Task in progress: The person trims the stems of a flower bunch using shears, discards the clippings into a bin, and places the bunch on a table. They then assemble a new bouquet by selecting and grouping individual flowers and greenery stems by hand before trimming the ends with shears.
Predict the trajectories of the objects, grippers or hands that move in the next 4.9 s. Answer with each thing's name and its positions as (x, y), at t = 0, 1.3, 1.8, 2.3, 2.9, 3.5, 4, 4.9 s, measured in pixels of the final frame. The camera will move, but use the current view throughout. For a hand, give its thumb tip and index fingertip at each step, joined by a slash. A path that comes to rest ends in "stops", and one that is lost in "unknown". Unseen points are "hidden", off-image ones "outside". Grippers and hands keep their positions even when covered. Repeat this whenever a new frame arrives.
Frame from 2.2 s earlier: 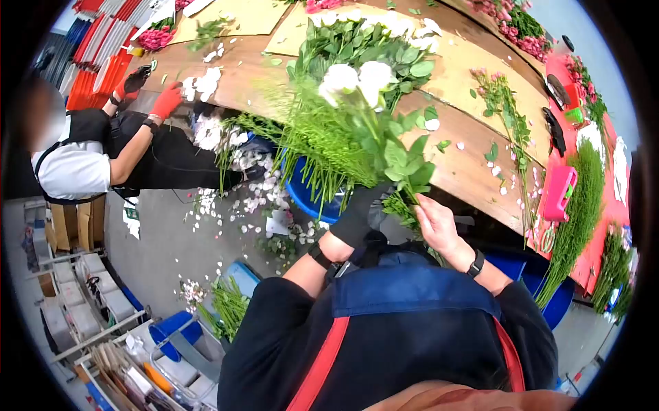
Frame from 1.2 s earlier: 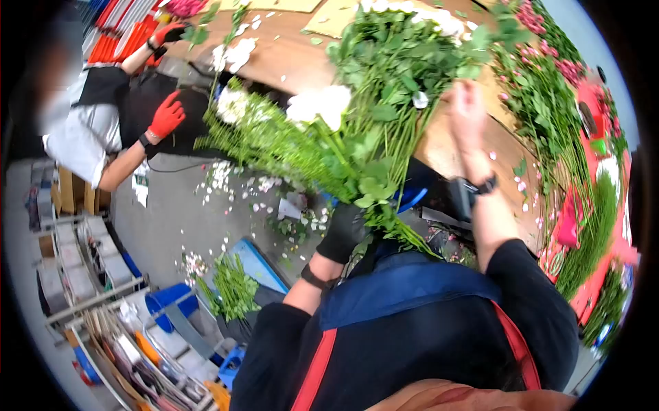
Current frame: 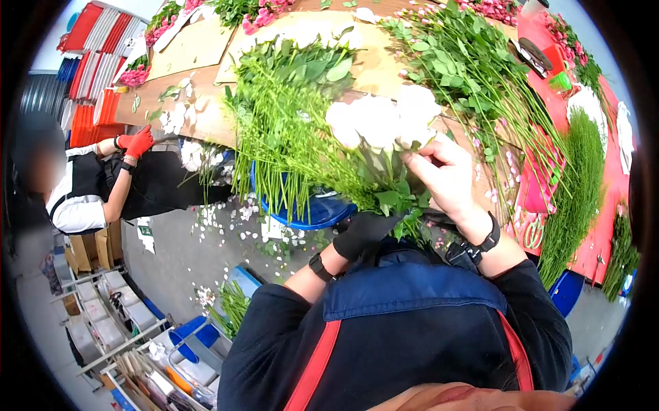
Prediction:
bouquet of pale roses and greenery: (371, 164) (370, 146) (353, 146) (339, 153) (380, 148) (416, 147) (383, 144) (339, 158)
pile of leafy pink spray roses: (474, 77) (473, 78) (461, 89) stops
left hand: (407, 211)/(407, 195) (405, 186)/(408, 178) (389, 183)/(397, 177) (375, 197)/(382, 191) (410, 191)/(420, 187) (439, 183)/(443, 189) (419, 183)/(433, 186) (362, 193)/(374, 188)
right hand: (406, 156)/(409, 157) (531, 97)/(537, 107) (504, 126)/(509, 115) (492, 131)/(500, 134) (483, 112)/(494, 124) (488, 122)/(488, 125) (498, 225)/(494, 221) (407, 241)/(406, 234)

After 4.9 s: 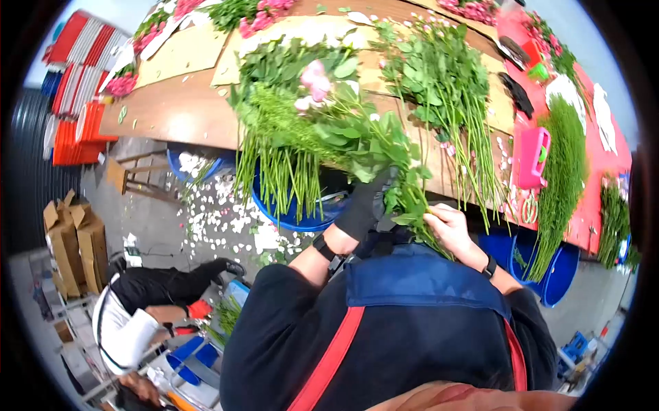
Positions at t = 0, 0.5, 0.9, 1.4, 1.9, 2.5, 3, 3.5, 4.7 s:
bouquet of pale roses and greenery: (360, 144) (350, 144) (344, 136) (396, 122) (466, 121) (533, 177) (557, 191) (528, 176) (530, 179)
left hand: (388, 173)/(397, 169) (379, 175)/(393, 171) (385, 187)/(384, 171) (406, 172)/(415, 164) (469, 182)/(475, 174) (529, 217)/(529, 213) (557, 229)/(552, 228) (524, 214)/(532, 200) (543, 201)/(535, 190)
right hand: (429, 218)/(427, 213) (453, 135)/(462, 140) (493, 158)/(493, 155) (445, 216)/(445, 207) (461, 217)/(464, 202) (536, 239)/(525, 243) (560, 209)/(559, 208) (545, 229)/(555, 210) (553, 205)/(549, 205)

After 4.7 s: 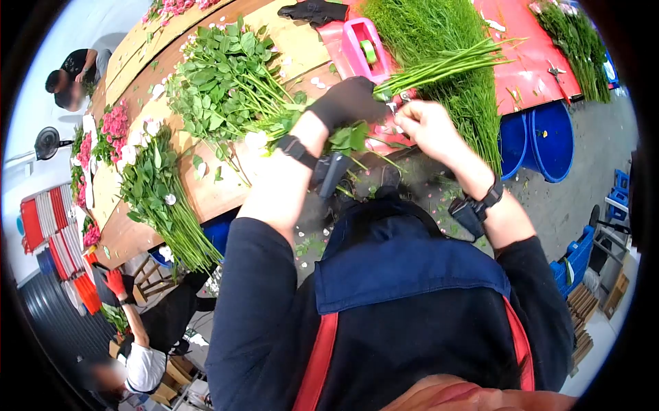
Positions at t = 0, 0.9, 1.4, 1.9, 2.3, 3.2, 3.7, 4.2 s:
bouquet of pale roses and greenery: (329, 115) (302, 127) (384, 163) (407, 139) (446, 134) (485, 27) (508, 38) (508, 38)
bouquet of pink and white roses with greenery: hidden hidden hidden hidden hidden hidden (487, 72) (504, 89)
left hand: (386, 115)/(372, 107) (390, 119)/(374, 114) (421, 182)/(401, 173) (445, 153)/(434, 137) (499, 168)/(489, 159) (568, 119)/(579, 115) (429, 148)/(430, 130) (501, 141)/(499, 125)
right hand: (396, 114)/(397, 114) (395, 102)/(387, 113) (421, 143)/(421, 126) (470, 156)/(471, 148) (490, 157)/(487, 153) (543, 132)/(550, 123) (508, 115)/(512, 116) (536, 155)/(531, 157)

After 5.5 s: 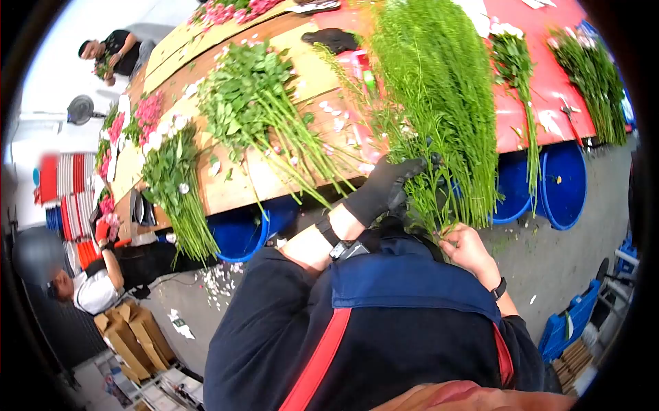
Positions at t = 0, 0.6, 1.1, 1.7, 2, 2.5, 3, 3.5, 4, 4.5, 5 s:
bouquet of pink and white roses with greenery: (407, 149) (216, 188) (186, 194) (197, 170) (208, 165) (192, 185) (181, 214) (195, 211) (185, 220) (188, 211) (180, 241)
single pink spray rose stem: hidden hidden hidden hidden hidden hidden (239, 133) (209, 151) (217, 157) stops
left hand: (418, 170)/(424, 159) (244, 200)/(257, 186) (200, 194)/(211, 186) (202, 171)/(216, 158) (203, 174)/(210, 171) (197, 205)/(206, 191) (196, 219)/(203, 211) (210, 224)/(213, 215) (200, 224)/(208, 217) (202, 219)/(210, 206) (193, 245)/(196, 242)
right hand: (442, 244)/(442, 242) (287, 207)/(292, 195) (283, 111)/(293, 108) (287, 171)/(288, 171) (291, 204)/(289, 197) (242, 220)/(243, 214) (237, 172)/(244, 168) (221, 205)/(222, 202) (268, 129)/(273, 124) (235, 183)/(235, 181) (214, 243)/(219, 238)

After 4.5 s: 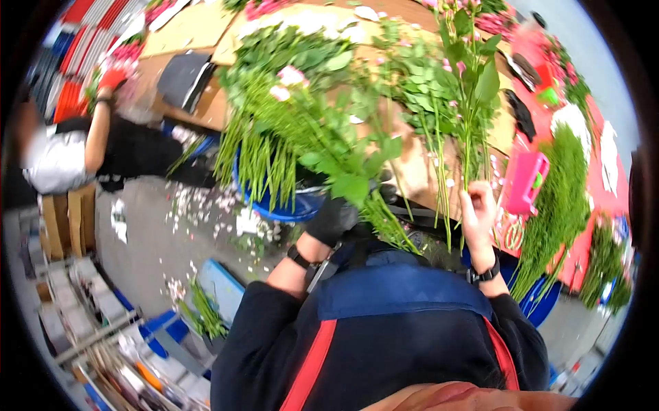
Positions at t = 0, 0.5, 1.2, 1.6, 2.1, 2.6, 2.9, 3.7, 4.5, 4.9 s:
bouquet of pink and white roses with greenery: (335, 154) (286, 183) (216, 232) (207, 242) (250, 177) (341, 114) (319, 122) (210, 201) (397, 333) (401, 341)
left hand: (366, 185)/(378, 175) (316, 206)/(324, 205) (241, 232)/(248, 238) (224, 237)/(235, 240) (270, 182)/(282, 201) (354, 175)/(360, 165) (348, 183)/(354, 166) (240, 229)/(241, 211) unknown
right hand: (460, 192)/(466, 193) (357, 224)/(363, 220) (234, 111)/(245, 118) (259, 112)/(267, 116) (396, 117)/(394, 115) (403, 179)/(397, 176) (382, 196)/(378, 191) (310, 112)/(317, 98) (444, 322)/(439, 310) (435, 334)/(438, 323)

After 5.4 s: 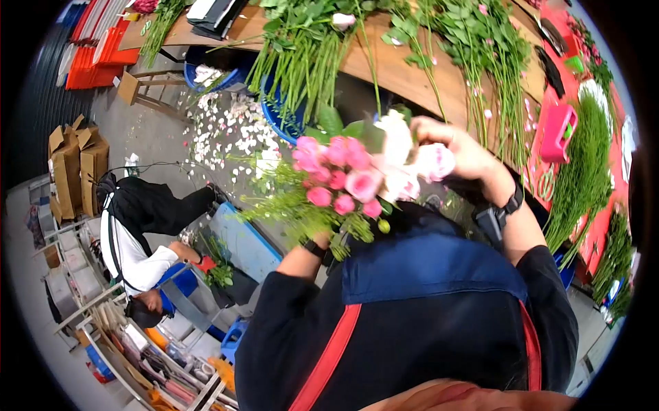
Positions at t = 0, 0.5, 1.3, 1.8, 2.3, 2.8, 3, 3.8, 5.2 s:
bouquet of pink and white roses with greenery: (355, 175) (290, 121) (440, 105) (498, 209) (521, 240) (528, 253) (534, 245) (542, 165) (563, 164)
right hand: (420, 156)/(410, 139) (373, 36)/(373, 35) (453, 169)/(449, 164) (505, 237)/(510, 220) (550, 254)/(551, 241) (548, 278)/(561, 256) (557, 270)/(569, 244) (527, 238)/(543, 222) (573, 190)/(570, 192)

